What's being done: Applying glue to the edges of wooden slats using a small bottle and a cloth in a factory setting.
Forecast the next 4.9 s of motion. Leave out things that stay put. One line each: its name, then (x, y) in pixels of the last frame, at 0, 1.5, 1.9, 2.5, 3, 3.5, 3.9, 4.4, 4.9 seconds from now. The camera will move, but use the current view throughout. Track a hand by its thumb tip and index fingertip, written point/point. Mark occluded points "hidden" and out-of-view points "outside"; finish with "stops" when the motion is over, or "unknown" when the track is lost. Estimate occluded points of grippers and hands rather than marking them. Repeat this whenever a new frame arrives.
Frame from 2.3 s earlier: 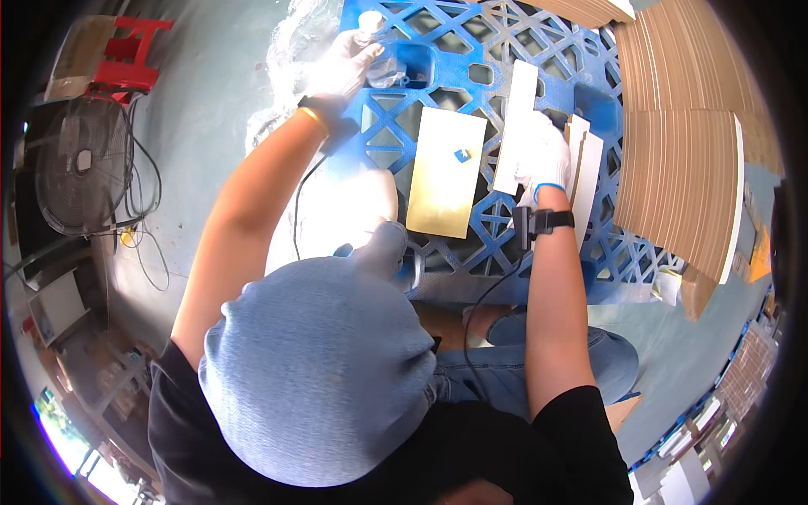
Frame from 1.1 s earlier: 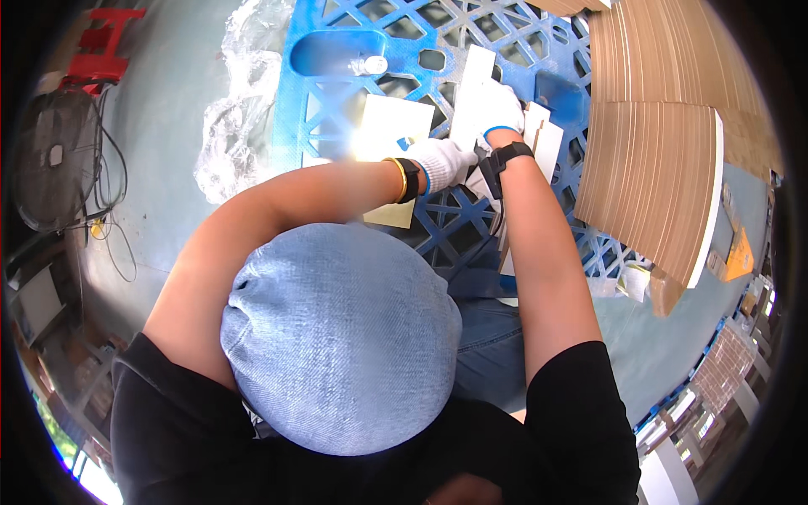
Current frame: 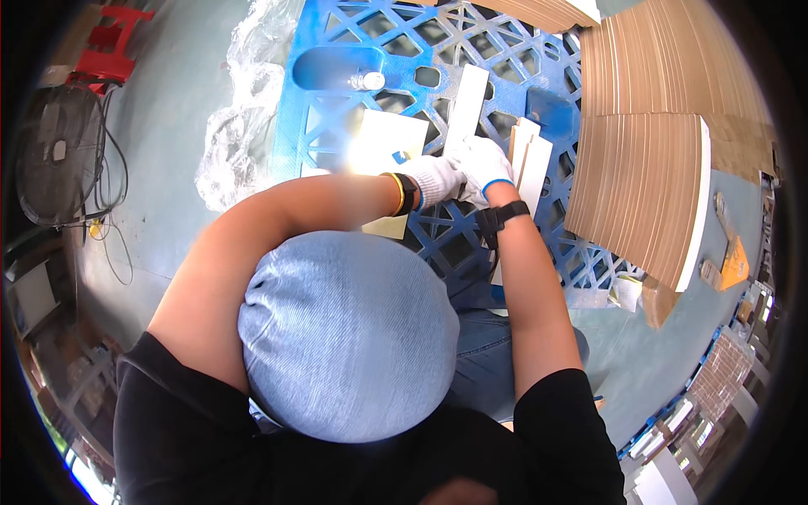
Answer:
crumpled off-white cloth: (471, 192) (466, 187) hidden hidden hidden (483, 221) (449, 261) (457, 257) (457, 257)
white wooden slat: (465, 126) (466, 115) (464, 118) (464, 112) (464, 128) (456, 131) (456, 144) (562, 229) (523, 210)
left hand: (451, 186)/(454, 180) (456, 189)/(457, 184) (450, 189)/(460, 180) (447, 189)/(461, 182) (447, 189)/(455, 182) (460, 194)/(463, 178) (488, 185)/(497, 163) (440, 280)/(472, 248) (423, 280)/(436, 260)
right hand: (453, 145)/(460, 143) (453, 132)/(452, 124) (452, 136)/(453, 131) (457, 113)/(459, 111) (458, 142)/(465, 142) (441, 236)/(460, 224) (507, 200)/(492, 197) (537, 211)/(562, 218) (516, 191)/(572, 184)

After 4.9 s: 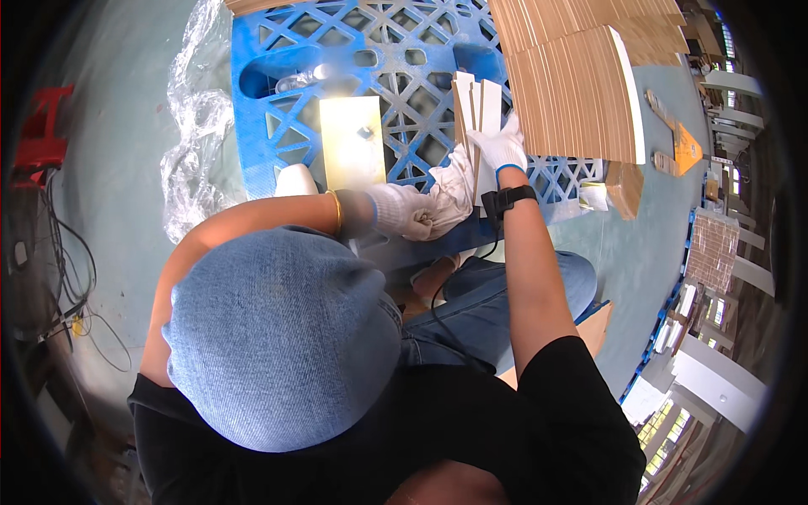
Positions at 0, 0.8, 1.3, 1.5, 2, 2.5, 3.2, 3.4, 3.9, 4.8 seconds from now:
crumpled off-white cloth: (448, 196) (448, 196) (448, 196) (448, 196) (448, 196) (423, 241) (447, 209) stops
white wooden slat: (491, 136) (510, 136) (510, 136) (510, 136) (510, 136) (510, 136) hidden hidden hidden hidden
small pile of wooden slats: (466, 133) (476, 126) (487, 136) (488, 137) (491, 134) (497, 146) stops
stack of white-faced slats: hidden hidden hidden hidden hidden hidden outside outside outside (312, 13)
left hand: (423, 232)/(426, 213) (420, 231)/(420, 213) (421, 233)/(415, 219) (418, 236)/(414, 221) (412, 236)/(418, 215) (412, 248)/(417, 218) (305, 64)/(295, 61) (253, 24)/(244, 43) (232, 18)/(230, 8) (261, 40)/(253, 29)
right hand: (471, 134)/(516, 114) (454, 135)/(455, 134) (465, 143)/(457, 128) (461, 143)/(456, 129) (433, 171)/(449, 159) (423, 227)/(430, 214) (422, 77)/(417, 79) outside/(401, 5) outside (361, 27)/(366, 24)

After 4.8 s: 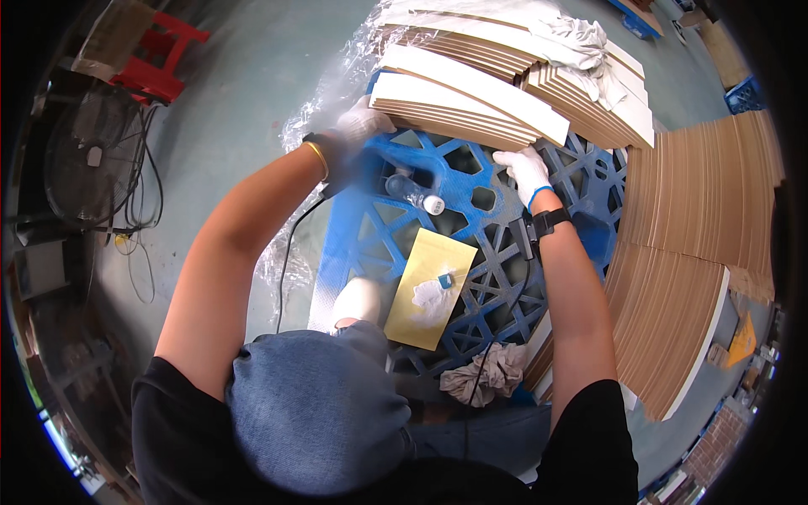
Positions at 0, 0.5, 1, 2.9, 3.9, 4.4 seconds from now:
stack of white-faced slats: (452, 119) (467, 137) stops
white wooden slat: (480, 86) (495, 107) (502, 104) (548, 419) (568, 349) (567, 372)
left hand: (390, 125)/(388, 103) (388, 135)/(392, 95) (439, 74)/(439, 58) (504, 282)/(526, 313) (516, 320)/(518, 301) (513, 276)/(529, 297)
right hand: (495, 154)/(502, 147) (551, 187)/(552, 160) (557, 155)/(559, 145) (565, 392)/(568, 350) (551, 340)/(568, 335) (551, 330)/(574, 315)

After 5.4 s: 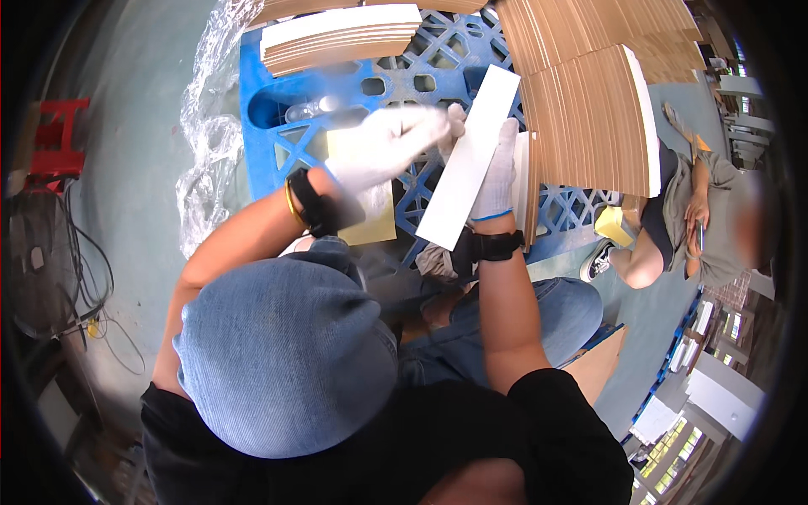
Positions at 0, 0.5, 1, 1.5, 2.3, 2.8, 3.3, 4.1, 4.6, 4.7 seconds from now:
white wooden slat: (470, 157) (507, 165) (516, 171) hidden hidden hidden hidden hidden hidden hidden
bundle of white wooden slats: hidden hidden hidden hidden (340, 27) (346, 36) (371, 69) (501, 118) (549, 149) (556, 158)
left hand: (444, 135)/(456, 125) (444, 253)/(464, 209) (422, 267)/(421, 244) (413, 262)/(427, 241) (413, 188)/(415, 185) (267, 83)/(285, 83) (246, 69)/(284, 73) (501, 156)/(480, 95) (588, 197)/(584, 169) (597, 203)/(592, 178)
right hand: (516, 118)/(461, 109) (539, 134)/(503, 127) (499, 178)/(530, 163) (473, 141)/(504, 118) (398, 33)/(396, 32) (411, 34)/(404, 39) (451, 48)/(440, 47) (499, 136)/(514, 110) (606, 164)/(566, 135) (617, 181)/(580, 135)

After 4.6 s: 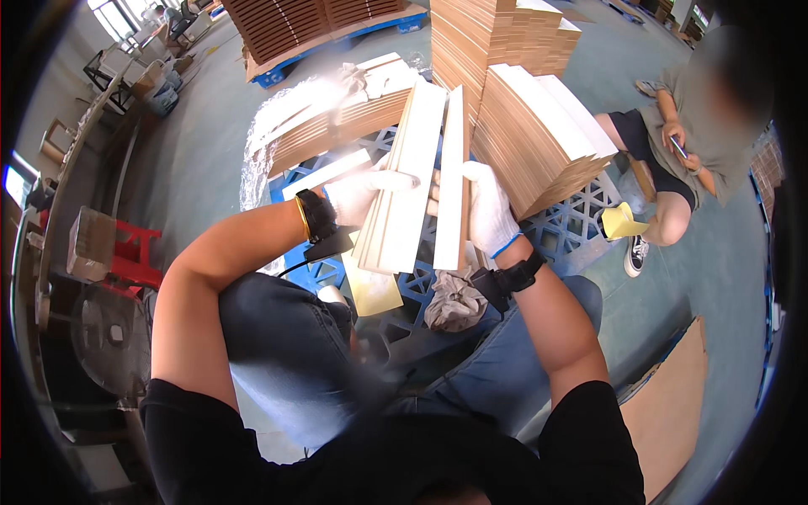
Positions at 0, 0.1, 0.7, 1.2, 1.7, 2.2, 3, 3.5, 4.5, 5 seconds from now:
bundle of white wooden slats: (404, 177) (400, 178) (388, 179) (392, 175) (381, 176) (374, 178) (441, 191) (440, 195) (329, 192) (321, 278)
left hand: (422, 185)/(445, 174) (416, 183)/(446, 175) (392, 165)/(412, 170) (401, 179)/(409, 162) (383, 160)/(405, 168) (374, 152)/(399, 167) (380, 151)/(404, 171) (393, 168)/(410, 179) (324, 216)/(330, 205) (303, 309)/(308, 307)
right hand: (467, 160)/(439, 162) (474, 165)/(439, 156) (463, 167)/(433, 156) (417, 184)/(445, 149) (455, 183)/(425, 173) (435, 177)/(433, 160) (459, 188)/(427, 180) (450, 181)/(417, 181) (367, 214)/(376, 201) (372, 264)/(381, 251)

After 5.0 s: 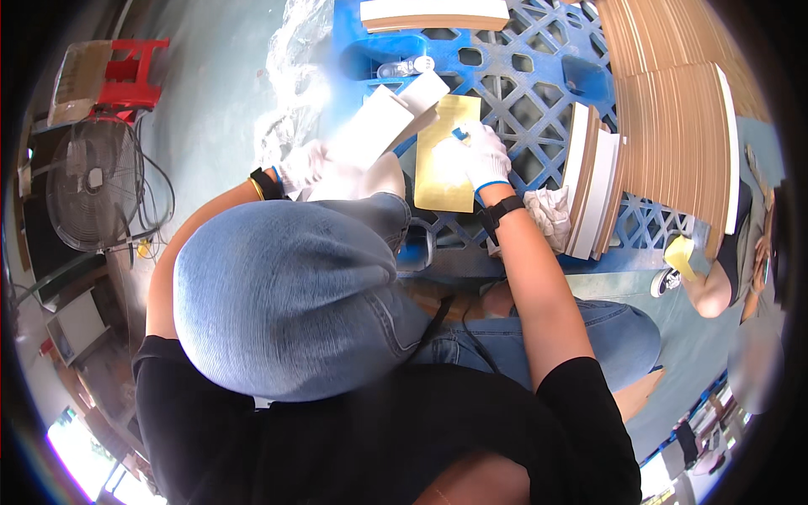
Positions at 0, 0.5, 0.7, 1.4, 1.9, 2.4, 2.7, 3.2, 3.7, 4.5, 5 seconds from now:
bundle of white wooden slats: (372, 130) (377, 145) (379, 151) (382, 151) (382, 151) (384, 151) (384, 152) (379, 142) stops
small blue scraper: (458, 134) (468, 97) (450, 83) (434, 80) (461, 95) (460, 155) (472, 148) (461, 110) (452, 99) (455, 95) (454, 90)
left hand: (338, 168)/(344, 165) (353, 187)/(355, 184) (356, 188)/(363, 180) (361, 193)/(371, 171) (364, 194)/(371, 173) (362, 192)/(368, 173) (360, 189)/(366, 175) (356, 187)/(358, 184) (358, 190)/(359, 186) (355, 191)/(358, 186) (359, 188)/(364, 179)
right hand: (451, 143)/(466, 129) (472, 109)/(480, 93) (458, 93)/(461, 78) (442, 88)/(442, 75) (463, 107)/(466, 94) (458, 164)/(472, 152) (467, 158)/(483, 149) (464, 120)/(476, 108) (454, 110)/(463, 100) (454, 106)/(468, 97) (453, 100)/(470, 93)

